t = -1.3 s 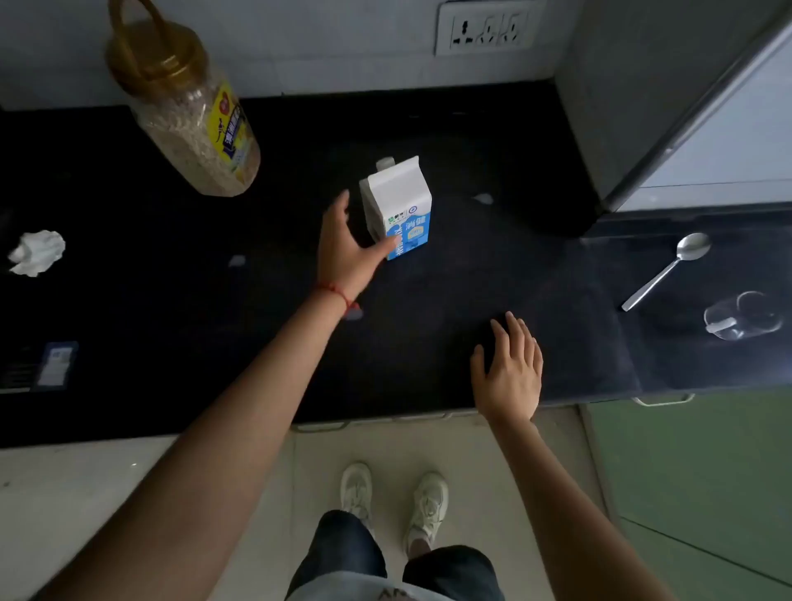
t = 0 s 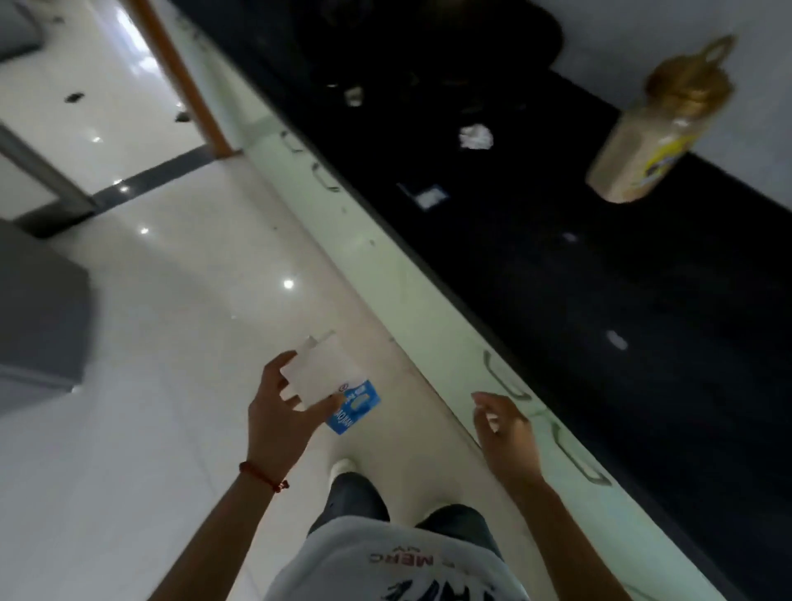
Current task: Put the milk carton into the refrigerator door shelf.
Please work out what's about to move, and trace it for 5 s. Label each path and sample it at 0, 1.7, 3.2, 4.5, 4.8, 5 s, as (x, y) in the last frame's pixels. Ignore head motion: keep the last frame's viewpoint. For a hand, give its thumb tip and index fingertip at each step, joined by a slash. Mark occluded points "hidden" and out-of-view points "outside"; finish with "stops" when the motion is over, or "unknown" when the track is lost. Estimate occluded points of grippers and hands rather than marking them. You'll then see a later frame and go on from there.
white and blue milk carton: (332, 383) outside outside hidden outside outside
left hand: (338, 396)/(303, 353) outside outside unknown
right hand: (478, 408)/(471, 393) outside outside outside outside outside

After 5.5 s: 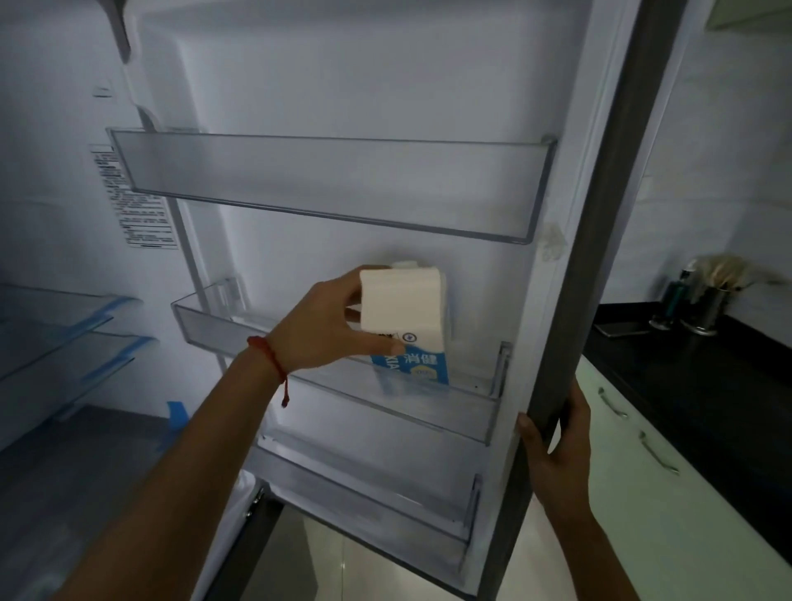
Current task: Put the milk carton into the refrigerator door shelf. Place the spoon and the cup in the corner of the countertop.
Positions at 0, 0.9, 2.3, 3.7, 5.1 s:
white and blue milk carton: (406, 325) (374, 370) hidden hidden hidden
grey upper refrigerator door: (396, 285) (376, 304) outside hidden hidden
left hand: (397, 343)/(401, 273) (306, 419)/(304, 373) unknown
right hand: (530, 410)/(564, 368) (477, 503)/(548, 448) outside unknown

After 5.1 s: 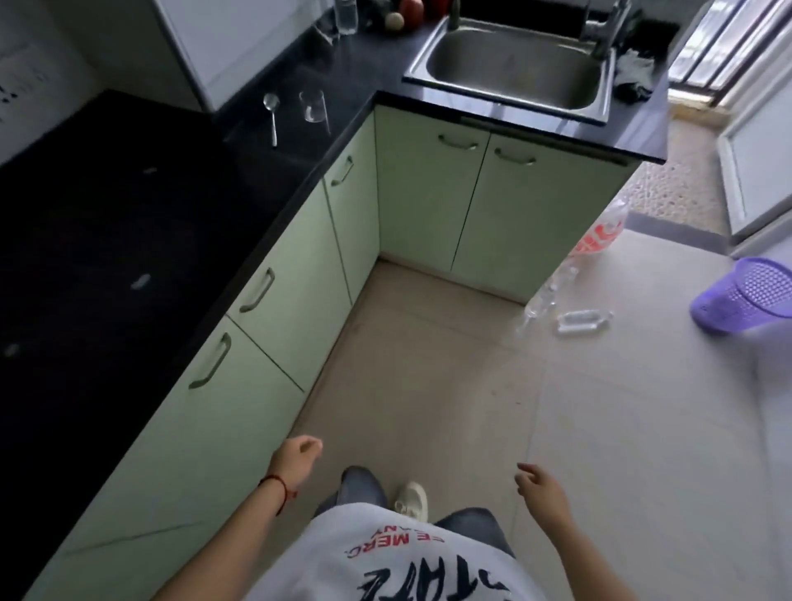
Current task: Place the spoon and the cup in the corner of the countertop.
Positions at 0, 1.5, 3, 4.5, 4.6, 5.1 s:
metal spoon: (272, 118) (272, 118) (268, 105) (406, 223) (437, 236) (563, 364)
small clear cup with handle: (314, 107) (314, 107) (346, 78) (331, 146) (339, 166) (377, 315)
left hand: (318, 446)/(324, 452) (370, 210)/(371, 218) (270, 90)/(262, 92) (381, 207)/(375, 212) (419, 229)/(414, 229) (581, 385)/(582, 393)
right hand: (515, 477)/(514, 469) (446, 148)/(441, 155) (341, 84)/(332, 68) (348, 152)/(314, 152) (358, 171)/(321, 174) (405, 313)/(372, 330)

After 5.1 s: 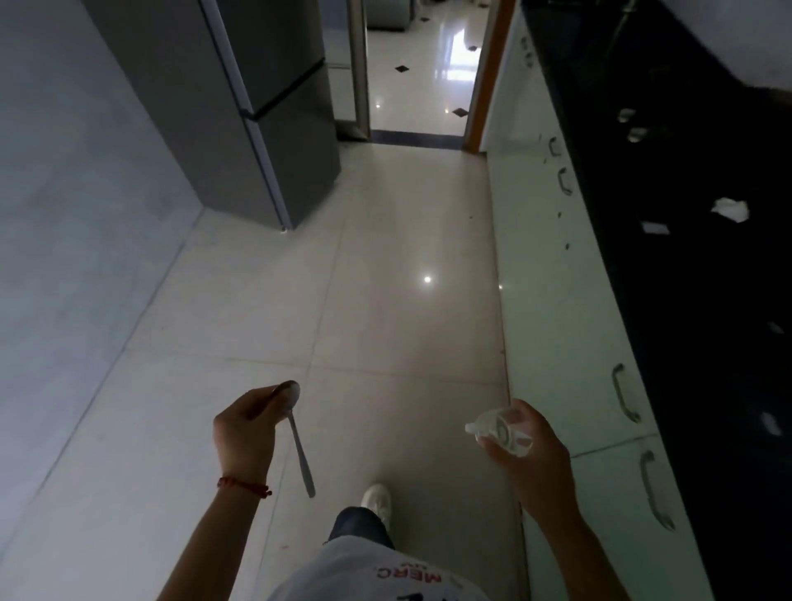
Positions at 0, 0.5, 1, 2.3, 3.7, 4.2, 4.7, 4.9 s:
metal spoon: (297, 436) (319, 267) (299, 166) (366, 23) outside outside outside outside
small clear cup with handle: (505, 430) (467, 302) (414, 158) (436, 20) (527, 2) outside outside outside
left hand: (295, 388)/(294, 383) (317, 225)/(318, 219) (293, 126)/(292, 119) outside outside outside outside outside
right hand: (477, 438)/(502, 409) (445, 298)/(462, 282) (398, 155)/(414, 139) (426, 14)/(437, 7) outside outside outside outside

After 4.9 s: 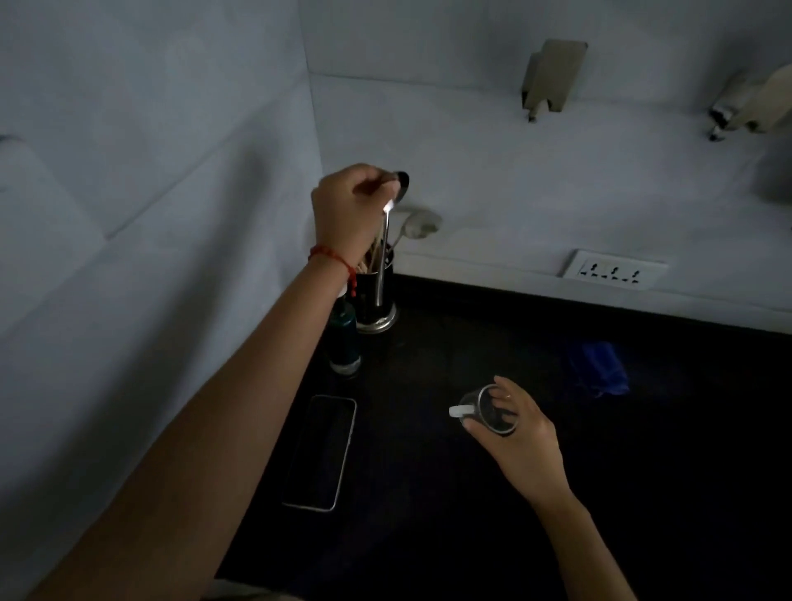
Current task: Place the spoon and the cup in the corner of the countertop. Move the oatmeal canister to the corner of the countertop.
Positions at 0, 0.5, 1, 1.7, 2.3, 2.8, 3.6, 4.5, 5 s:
metal spoon: (386, 235) (382, 217) (382, 251) (371, 254) (371, 254) (371, 254) hidden hidden hidden
small clear cup with handle: (491, 409) (501, 393) (495, 378) (434, 311) (431, 316) (431, 316) hidden hidden hidden
left hand: (391, 181)/(393, 178) (387, 169)/(386, 173) (390, 225)/(390, 226) (416, 418)/(404, 386) (411, 422)/(405, 390) (477, 463)/(479, 445) outside unknown
right hand: (464, 422)/(491, 374) (477, 402)/(503, 359) (472, 384)/(493, 347) (422, 317)/(438, 295) (440, 327)/(458, 307) (643, 588)/(682, 584) unknown

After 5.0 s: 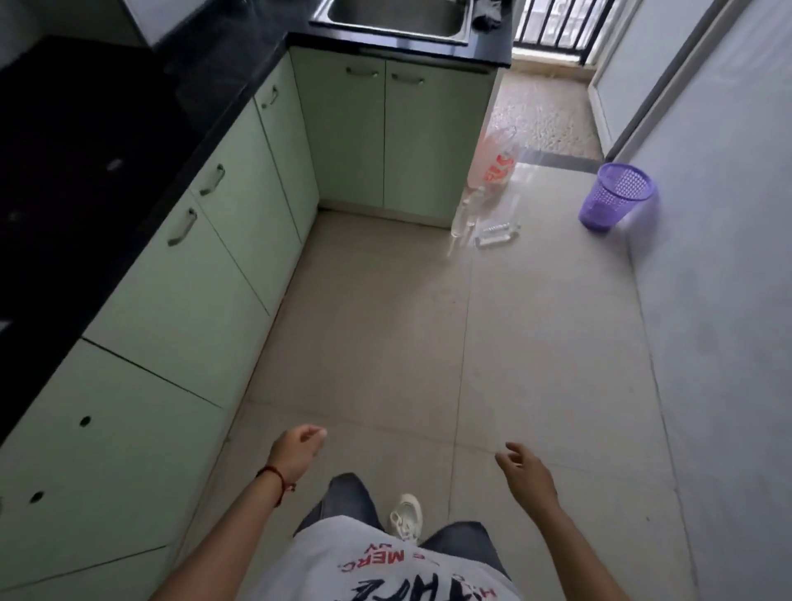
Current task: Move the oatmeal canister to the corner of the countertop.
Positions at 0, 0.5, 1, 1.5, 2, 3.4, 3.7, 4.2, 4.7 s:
left hand: (324, 435)/(325, 438) (323, 307)/(328, 308) (312, 207)/(318, 207) (287, 263)/(291, 259) (211, 269)/(213, 266) outside outside outside outside
right hand: (497, 454)/(504, 445) (469, 275)/(474, 275) (423, 189)/(426, 193) (329, 161)/(327, 165) (246, 168)/(244, 172) outside outside outside outside

